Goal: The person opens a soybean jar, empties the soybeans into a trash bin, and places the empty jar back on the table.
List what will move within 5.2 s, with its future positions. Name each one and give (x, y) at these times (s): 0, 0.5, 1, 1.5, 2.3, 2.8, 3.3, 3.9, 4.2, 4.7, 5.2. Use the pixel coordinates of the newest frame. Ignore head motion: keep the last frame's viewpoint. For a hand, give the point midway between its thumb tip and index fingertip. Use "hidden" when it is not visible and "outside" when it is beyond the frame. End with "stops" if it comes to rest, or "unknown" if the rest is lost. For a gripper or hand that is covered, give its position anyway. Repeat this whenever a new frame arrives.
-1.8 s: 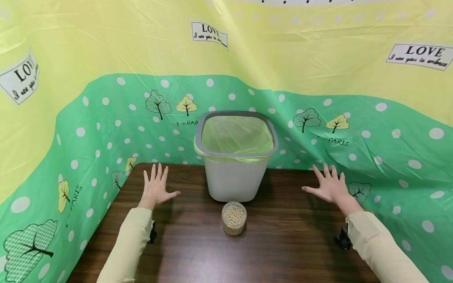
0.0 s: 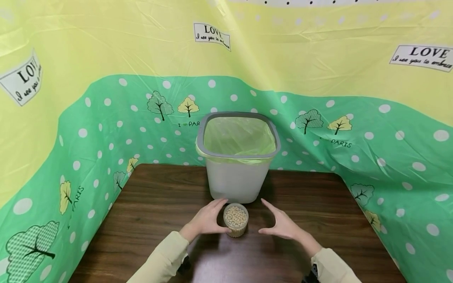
clear plastic soybean jar: (236, 222) (235, 221) (235, 221) (234, 213) (241, 213) (244, 211) (245, 213) (246, 214) (246, 206) (248, 212) (249, 207)
round translucent jar lid: (236, 215) (235, 215) (235, 215) (234, 206) (238, 204) (239, 203) (242, 203) (243, 203) (244, 196) (246, 201) (248, 196)
left hand: (236, 216) (240, 217) (240, 218) (237, 208) (240, 203) (242, 205) (241, 203) (241, 202) (241, 198) (243, 200) (242, 196)
right hand: (267, 215) (255, 223) (244, 223) (244, 214) (249, 209) (251, 209) (253, 209) (255, 210) (255, 203) (256, 208) (257, 203)

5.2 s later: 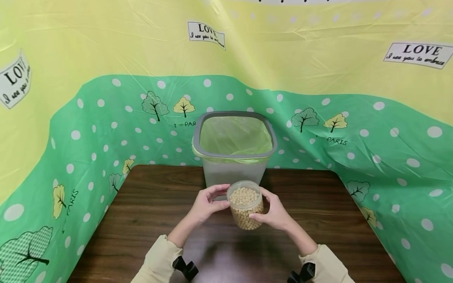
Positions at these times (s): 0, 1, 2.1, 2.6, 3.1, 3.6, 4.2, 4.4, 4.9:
clear plastic soybean jar: (246, 207) (243, 211) (245, 202) (244, 199) (243, 208) (242, 203) (248, 203) (250, 203) (255, 203)
round translucent jar lid: (244, 196) (241, 201) (244, 190) (243, 189) (241, 197) (238, 189) (220, 184) (210, 185) (192, 202)
left hand: (239, 196) (239, 200) (238, 192) (240, 191) (240, 196) (238, 190) (220, 186) (210, 188) (193, 204)
right hand: (254, 202) (252, 208) (253, 198) (253, 197) (252, 204) (250, 200) (257, 201) (259, 201) (265, 202)

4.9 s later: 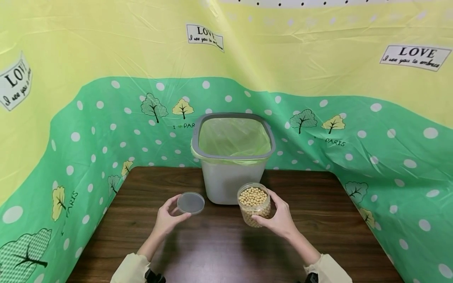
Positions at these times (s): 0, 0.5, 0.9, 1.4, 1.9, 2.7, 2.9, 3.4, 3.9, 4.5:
clear plastic soybean jar: (254, 204) (255, 207) (255, 207) (255, 208) (255, 209) (256, 211) (257, 211) (259, 203) (268, 184) (284, 144)
round translucent jar lid: (190, 203) (187, 214) (188, 221) stops
left hand: (192, 205) (189, 215) (191, 224) (188, 226) (188, 225) (201, 148) (205, 145) unknown
right hand: (264, 203) (266, 205) (266, 206) (266, 206) (266, 207) (267, 209) (267, 209) (269, 202) (278, 182) (295, 142)

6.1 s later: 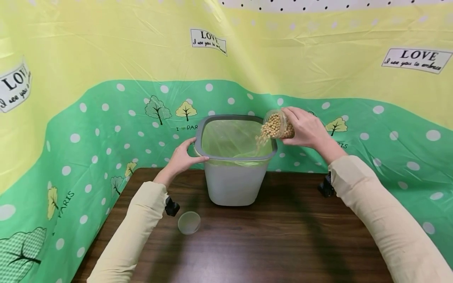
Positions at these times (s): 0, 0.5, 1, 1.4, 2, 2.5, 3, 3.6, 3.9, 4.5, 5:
clear plastic soybean jar: (279, 125) (279, 123) (279, 121) (279, 121) (275, 119) (272, 117) (263, 117) (257, 118) (255, 117) (256, 124) (256, 130)
right hand: (290, 124) (290, 123) (290, 122) (289, 122) (285, 121) (281, 119) (270, 116) (264, 117) (263, 118) (265, 124) (265, 130)

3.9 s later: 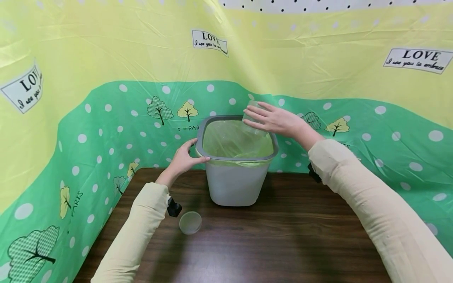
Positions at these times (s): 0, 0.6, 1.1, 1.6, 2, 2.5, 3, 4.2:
clear plastic soybean jar: (256, 117) (257, 125) (257, 130) (255, 125) (261, 120) (280, 127) (304, 159) (291, 208)
right hand: (264, 119) (266, 124) (266, 130) (264, 122) (270, 122) (291, 128) (315, 158) (302, 209)

